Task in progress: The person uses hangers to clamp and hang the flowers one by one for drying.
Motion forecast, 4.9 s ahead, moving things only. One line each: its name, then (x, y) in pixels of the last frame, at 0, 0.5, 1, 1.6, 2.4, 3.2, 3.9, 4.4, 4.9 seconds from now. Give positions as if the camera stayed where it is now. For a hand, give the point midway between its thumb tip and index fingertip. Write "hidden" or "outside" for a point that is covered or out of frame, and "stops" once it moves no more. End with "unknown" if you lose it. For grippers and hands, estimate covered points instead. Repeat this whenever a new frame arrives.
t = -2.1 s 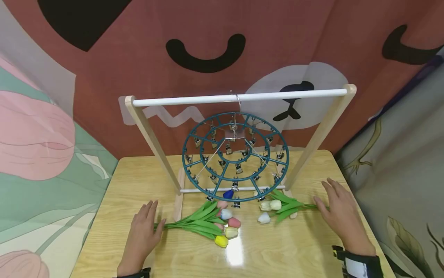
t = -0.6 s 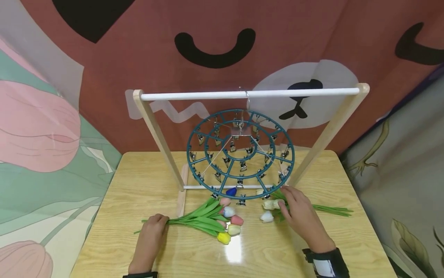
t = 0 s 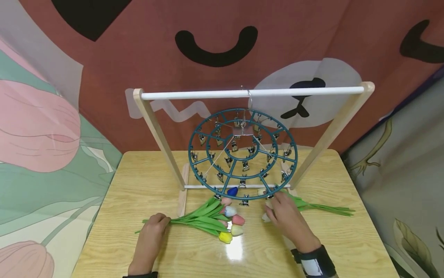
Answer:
pale yellow tulip: (205, 223) (210, 222) (211, 218) (209, 214) (199, 210) (195, 203) (196, 196) (199, 196) (203, 198)
left hand: (168, 224) (174, 223) (179, 222) (195, 222) (206, 211) (200, 201) (199, 203) (203, 203) (211, 204)
right hand: (269, 203) (250, 209) (235, 219) (234, 221) (223, 221) (223, 202) (221, 196) stops

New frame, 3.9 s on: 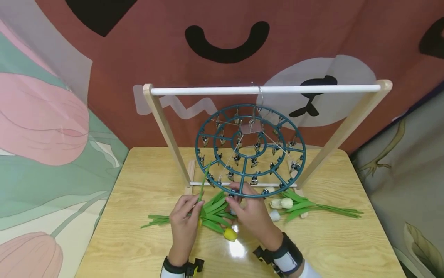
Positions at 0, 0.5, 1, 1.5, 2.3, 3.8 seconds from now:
pale yellow tulip: (202, 193) (204, 194) (208, 196) (211, 193) (210, 192) (209, 149)
left hand: (205, 200) (209, 200) (217, 202) (220, 201) (221, 200) (201, 199)
right hand: (228, 194) (230, 193) (229, 195) (228, 195) (224, 188) (285, 196)

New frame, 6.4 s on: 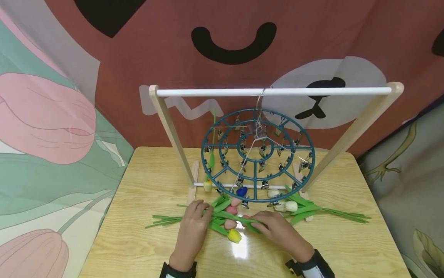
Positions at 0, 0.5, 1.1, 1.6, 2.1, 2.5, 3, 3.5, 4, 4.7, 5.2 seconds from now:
light blue tulip: (228, 215) (215, 208) (198, 199) (200, 189) (203, 191) (197, 192) (197, 190) (200, 188) (202, 188) (203, 185) (203, 183)
left hand: (211, 212) (223, 212) (209, 199) (211, 191) (214, 195) (206, 193) (205, 192) (210, 194) (212, 193) (210, 190) (212, 189)
right hand: (250, 223) (239, 219) (224, 207) (222, 205) (220, 203) (218, 199) (213, 180) (210, 180) (216, 179) (217, 185) (217, 186)

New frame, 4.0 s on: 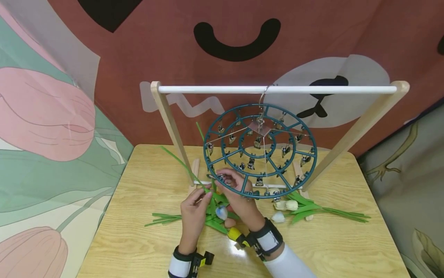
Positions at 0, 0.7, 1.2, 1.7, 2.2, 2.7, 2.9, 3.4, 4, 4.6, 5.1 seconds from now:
light blue tulip: (203, 186) (203, 183) (203, 182) (202, 182) (203, 181) (212, 182) (214, 183) (231, 187) stops
left hand: (213, 191) (211, 189) (213, 187) (214, 189) (215, 188) (217, 189) (217, 189) (212, 190) (194, 212) (196, 218) (199, 219)
right hand: (217, 177) (218, 184) (218, 184) (216, 183) (226, 194) (251, 192) (256, 193) (284, 194) (292, 201) (280, 206) (273, 208)

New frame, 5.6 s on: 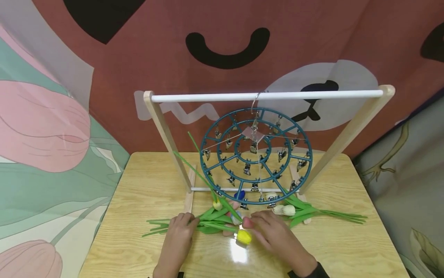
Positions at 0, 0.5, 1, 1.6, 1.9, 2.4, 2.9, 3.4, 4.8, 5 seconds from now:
bright yellow tulip: (210, 225) (217, 223) (220, 222) (217, 223) (217, 222) (216, 222) (217, 219) (223, 213) (228, 210) (226, 209)
left hand: (196, 225) (208, 226) (220, 231) (225, 223) (224, 223) (223, 224) (224, 219) (232, 210) (238, 212) (237, 211)
right hand: (251, 226) (244, 229) (248, 232) (239, 241) (246, 225) (246, 204) (244, 204) (243, 204) (236, 204) (239, 205)

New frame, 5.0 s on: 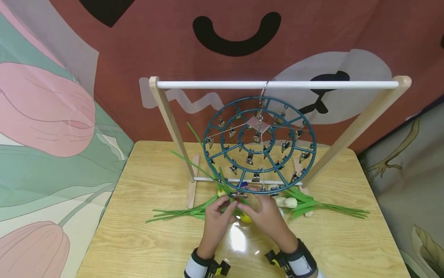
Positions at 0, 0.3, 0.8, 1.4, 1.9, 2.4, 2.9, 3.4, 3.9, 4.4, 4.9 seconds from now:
bright yellow tulip: (230, 197) (227, 197) (225, 190) stops
pink tulip: (219, 210) (219, 210) (219, 210) (219, 210) (219, 210) (218, 211) (221, 218) (230, 214) (231, 213) (225, 208) (228, 206)
left hand: (239, 201) (236, 200) (234, 200) (215, 198) (193, 211) (188, 212) (192, 214) (208, 214) (225, 220) (240, 211) (240, 207)
right hand: (242, 195) (258, 201) (287, 198) (300, 199) (297, 204) (284, 209) (265, 216) (256, 223) (261, 222) (254, 223) (270, 206)

